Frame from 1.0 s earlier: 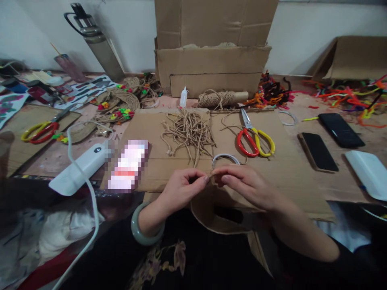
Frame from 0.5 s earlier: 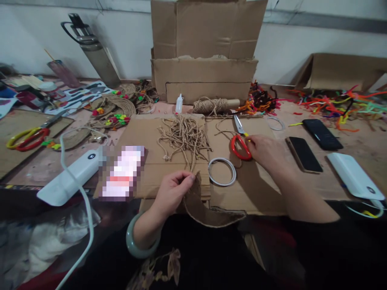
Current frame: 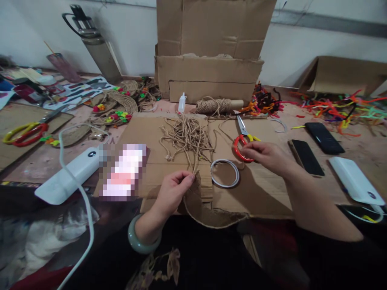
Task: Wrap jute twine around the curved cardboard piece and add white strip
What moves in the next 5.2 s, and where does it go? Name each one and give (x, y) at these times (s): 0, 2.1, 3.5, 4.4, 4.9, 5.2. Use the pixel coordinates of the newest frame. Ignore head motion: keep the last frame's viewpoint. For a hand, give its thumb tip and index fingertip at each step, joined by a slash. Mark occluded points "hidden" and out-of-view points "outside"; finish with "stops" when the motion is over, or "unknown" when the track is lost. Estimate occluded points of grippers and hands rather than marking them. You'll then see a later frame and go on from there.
curved cardboard piece: (204, 213) (203, 215) (196, 207) (198, 205) (200, 208) (208, 211)
red and yellow scissors: (244, 140) (306, 131) (236, 195) (237, 196) (259, 163) (259, 154)
left hand: (194, 176)/(195, 180) (188, 171)/(186, 176) (187, 172)/(187, 176) (188, 172)/(189, 175) (190, 171)/(190, 175) (198, 172)/(195, 175)
right hand: (243, 147)/(242, 152) (278, 135)/(283, 119) (230, 207)/(225, 184) (229, 206)/(225, 184) (246, 168)/(251, 154) (259, 154)/(263, 150)

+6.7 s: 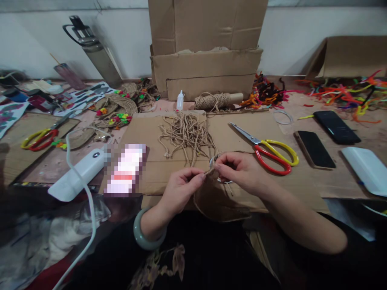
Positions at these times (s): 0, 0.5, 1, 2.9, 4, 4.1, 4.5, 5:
curved cardboard piece: (212, 205) (208, 206) (206, 213) (224, 164) (215, 174) (208, 177) (193, 178) (194, 174)
jute twine strand: (217, 168) (217, 168) (217, 168) (217, 168) (217, 168) (217, 168) (217, 168) (232, 190)
right hand: (212, 167)/(216, 171) (209, 172)/(212, 177) (209, 172)/(209, 179) (249, 148)/(239, 150) (233, 185)/(229, 176) (223, 191)/(219, 181) (236, 179)/(240, 186) (220, 174)/(211, 171)

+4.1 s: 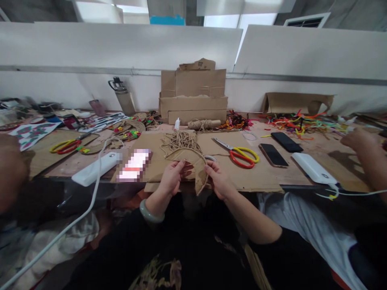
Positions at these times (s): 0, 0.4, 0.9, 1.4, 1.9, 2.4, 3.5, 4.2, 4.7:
curved cardboard piece: (195, 160) (185, 162) (186, 159) stops
jute twine strand: hidden (207, 167) (214, 176) (207, 150) (212, 135) (208, 160) (206, 158) (203, 153) (203, 149)
left hand: (187, 159)/(187, 163) (178, 158)/(177, 164) (177, 156)/(176, 162) (179, 157)/(177, 163) stops
right hand: (203, 165)/(203, 165) (212, 159)/(217, 168) (205, 167)/(199, 167) (215, 140)/(214, 138) (227, 111)/(223, 108) (201, 144)/(202, 147) (205, 141)/(210, 144) (209, 132)/(210, 133) (205, 141)/(204, 144)

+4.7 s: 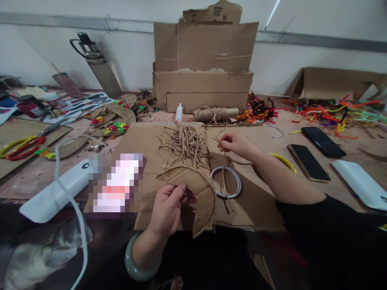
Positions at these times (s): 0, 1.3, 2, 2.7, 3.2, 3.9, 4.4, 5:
curved cardboard piece: (198, 184) (201, 189) (204, 190) (201, 204) (201, 206) stops
jute twine strand: (224, 171) (176, 175) (177, 173) (170, 178) (170, 178) (171, 178) (174, 180) (178, 181)
left hand: (188, 184)/(185, 194) (177, 181)/(180, 175) (183, 180)/(186, 177) (184, 180)/(188, 172) (185, 181)/(189, 173) (184, 182)/(188, 177) (182, 180)/(186, 183) (182, 181)/(188, 183)
right hand: (220, 144)/(217, 146) (198, 167)/(197, 170) (197, 167)/(197, 170) (189, 173)/(186, 176) (189, 173)/(185, 177) (189, 173)/(186, 177) (188, 178)/(186, 183) (193, 177)/(191, 179)

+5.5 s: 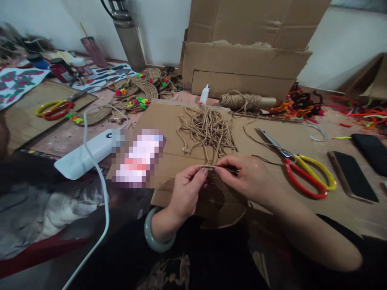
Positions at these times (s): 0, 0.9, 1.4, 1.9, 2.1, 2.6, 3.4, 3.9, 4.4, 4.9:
curved cardboard piece: (223, 198) (225, 201) (227, 196) (232, 189) (239, 190) (262, 203) (243, 192) (231, 190) (229, 186) (229, 184)
jute twine strand: (212, 168) (219, 174) (223, 170) (221, 166) (221, 166) (229, 187) (229, 176) (229, 172) stops
left hand: (207, 170)/(212, 171) (214, 175)/(216, 178) (210, 170)/(213, 174) (207, 167)/(209, 170) (206, 166)/(211, 170) (222, 178)/(225, 178) (221, 181)/(226, 185) (218, 178)/(221, 180) stops
right hand: (218, 169)/(215, 171) (221, 175)/(220, 180) (237, 169)/(233, 170) (240, 171)/(234, 168) (240, 167)/(232, 166) (244, 180)/(236, 183) (245, 179)/(241, 176) (246, 187)/(244, 185) (243, 179)/(244, 181) (241, 173)/(245, 172)

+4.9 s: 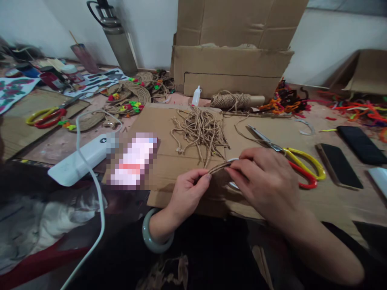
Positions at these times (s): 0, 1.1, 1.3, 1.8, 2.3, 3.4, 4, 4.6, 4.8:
curved cardboard piece: (221, 180) (222, 183) (224, 184) (222, 195) (219, 196) (219, 196) (218, 195) (216, 196) (217, 202)
jute twine strand: (219, 166) (222, 170) (222, 171) (223, 181) (222, 178) (220, 179) (223, 177) (222, 174) (220, 179)
left hand: (209, 176)/(214, 177) (212, 177)/(216, 181) (213, 178)/(216, 180) (218, 182)/(223, 185) (216, 181)/(221, 184) stops
right hand: (231, 169)/(235, 168) (238, 177)/(235, 171) (232, 176)/(230, 169) (227, 182)/(224, 182) (232, 179)/(225, 177) (227, 181)/(222, 181) (234, 183)/(233, 182) (233, 175)/(229, 168) (229, 179)/(224, 178)

